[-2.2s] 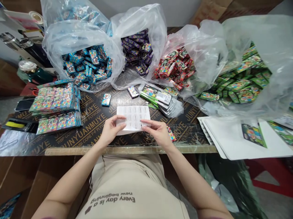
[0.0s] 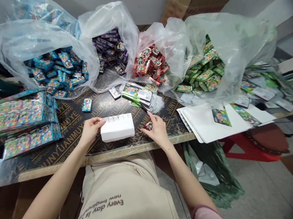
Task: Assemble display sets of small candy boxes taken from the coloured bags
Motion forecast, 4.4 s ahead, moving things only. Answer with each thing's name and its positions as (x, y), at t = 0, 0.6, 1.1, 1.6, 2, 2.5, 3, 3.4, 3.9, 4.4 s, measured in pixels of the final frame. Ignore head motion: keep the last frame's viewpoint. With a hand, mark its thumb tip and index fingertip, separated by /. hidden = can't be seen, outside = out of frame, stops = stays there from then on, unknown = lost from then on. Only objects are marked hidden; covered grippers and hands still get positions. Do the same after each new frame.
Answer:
white printed paper sheet: (118, 127) (151, 125) stops
red candy box: (148, 126) (156, 121) (158, 122) stops
green and black printed plastic sleeve: hidden hidden (135, 90) (133, 92) (96, 118) (102, 138) (102, 138) (100, 141) (103, 139) (105, 127)
left hand: (108, 121)/(105, 123) (143, 116)/(143, 118) (124, 122)/(125, 118) (110, 119)/(111, 116) (97, 118)/(101, 109) (102, 134)/(111, 120) (97, 126)/(105, 127) (107, 139)/(113, 130) (103, 127)/(108, 130) (101, 119)/(101, 126)
right hand: (142, 127)/(145, 114) (155, 123)/(156, 119) (136, 97)/(139, 91) (136, 94)/(139, 96) (98, 129)/(99, 133) (103, 131)/(109, 125) (110, 120)/(113, 107) (104, 134)/(103, 126) (109, 120)/(110, 110) (107, 132)/(106, 126)

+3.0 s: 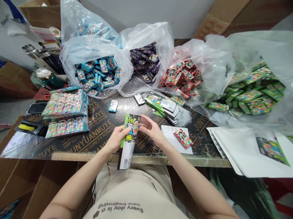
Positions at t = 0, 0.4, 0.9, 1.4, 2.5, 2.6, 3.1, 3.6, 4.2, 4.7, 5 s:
green and black printed plastic sleeve: (129, 140) (128, 143) (130, 140) (133, 130) (139, 136) (140, 136) (140, 139) (139, 139) (112, 136) (106, 135) (106, 135)
blue candy box: (113, 106) (113, 106) (113, 106) (113, 106) (113, 106) (113, 106) (113, 106) (113, 106) (113, 106) (122, 118) (134, 130)
left hand: (131, 127)/(134, 130) (139, 142)/(142, 134) (135, 130)/(136, 134) (132, 121)/(129, 128) (135, 122)/(137, 119) (137, 126)/(139, 123) (138, 127)/(136, 126) (135, 131)/(135, 132) (97, 133)/(95, 129) (120, 120)/(124, 122) (133, 133)/(130, 124)
right hand: (140, 125)/(142, 113) (134, 137)/(134, 129) (140, 125)/(140, 115) (137, 135)/(134, 129) (148, 118)/(145, 118) (148, 119)/(147, 118) (146, 125)/(145, 125) (148, 130)/(144, 127) (115, 113)/(116, 98) (122, 128)/(127, 104) (135, 139)/(134, 120)

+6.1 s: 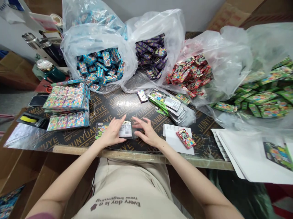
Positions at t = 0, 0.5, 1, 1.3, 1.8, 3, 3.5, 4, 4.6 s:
green and black printed plastic sleeve: (114, 130) (114, 131) (112, 133) (107, 132) (111, 131) (115, 128) (116, 126) (116, 127) (115, 129)
purple candy box: (142, 96) (141, 95) (139, 125) (140, 127) (140, 128) hidden hidden hidden hidden
left hand: (124, 138)/(126, 115) (124, 139)/(128, 119) (122, 140)/(125, 120) (118, 137)/(119, 117) (121, 137)/(124, 118) (126, 136)/(127, 113) stops
right hand: (135, 128)/(135, 114) (143, 102)/(142, 98) (145, 107)/(145, 110) (139, 128)/(145, 112) (136, 132)/(144, 115) (135, 132)/(138, 115) (175, 70)/(182, 62) unknown

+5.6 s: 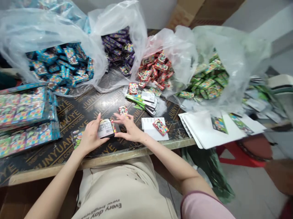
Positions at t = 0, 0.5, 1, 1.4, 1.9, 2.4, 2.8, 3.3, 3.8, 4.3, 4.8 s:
green and black printed plastic sleeve: (94, 133) (94, 134) (96, 133) (97, 134) (90, 136) (94, 134) (100, 136) (112, 133) (114, 138) (114, 139) (120, 140)
green candy box: hidden hidden (194, 91) (158, 107) (117, 129) (123, 124) (118, 130) hidden hidden hidden hidden
green candy box: (185, 95) (184, 93) (180, 95) (142, 106) (122, 101) stops
left hand: (108, 135)/(100, 113) (110, 134)/(105, 116) (110, 134)/(108, 117) (114, 133)/(110, 118) (116, 135)/(114, 127) (109, 139)/(104, 118) (106, 143)/(102, 117) (102, 122)/(110, 122) (107, 121)/(108, 118) (112, 120)/(110, 119) (116, 124)/(123, 122)
right hand: (113, 137)/(113, 115) (180, 97)/(190, 88) (182, 89)/(186, 91) (150, 109)/(152, 106) (124, 126)/(121, 112) (123, 130)/(125, 116) (121, 140)/(120, 120) (117, 109)/(121, 105) (119, 116)/(121, 112) (119, 117)/(122, 117) (158, 113)/(157, 109)

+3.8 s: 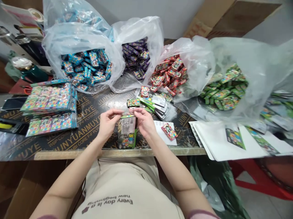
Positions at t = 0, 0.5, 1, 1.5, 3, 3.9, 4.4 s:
green and black printed plastic sleeve: (128, 131) (128, 131) (134, 133) (137, 133) (126, 133) (108, 130) (123, 130)
left hand: (123, 116)/(123, 113) (127, 115)/(125, 115) (130, 120)/(136, 119) (132, 120)/(134, 119) (130, 120)/(127, 122) (119, 142)/(123, 133) (120, 118)/(120, 114)
right hand: (133, 113)/(135, 110) (134, 114)/(135, 114) (169, 116)/(168, 112) (173, 126)/(171, 128) (127, 117)/(131, 112) (153, 124)/(151, 126) (150, 120)/(153, 113)

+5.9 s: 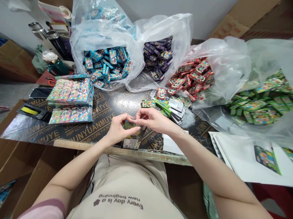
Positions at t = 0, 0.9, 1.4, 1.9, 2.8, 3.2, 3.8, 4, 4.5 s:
green and black printed plastic sleeve: (133, 134) (77, 118) (73, 113) stops
green and black printed plastic sleeve: hidden (170, 104) (171, 105) (129, 109) (138, 136) (137, 139) (138, 125) (144, 121) (146, 129)
left hand: (139, 128)/(132, 125) (84, 126)/(94, 115) (84, 119)/(86, 112) (137, 115)/(134, 107) (140, 137)/(147, 130) (137, 133)/(139, 136) (135, 119)/(127, 128) (139, 127)/(136, 125) (141, 131)/(141, 126)
right hand: (132, 121)/(139, 123) (154, 112)/(155, 108) (166, 109)/(168, 103) (140, 124)/(135, 120) (143, 136)/(142, 125) (139, 124)/(142, 119) (140, 130)/(137, 123) (141, 132)/(141, 127) (162, 115)/(150, 113)

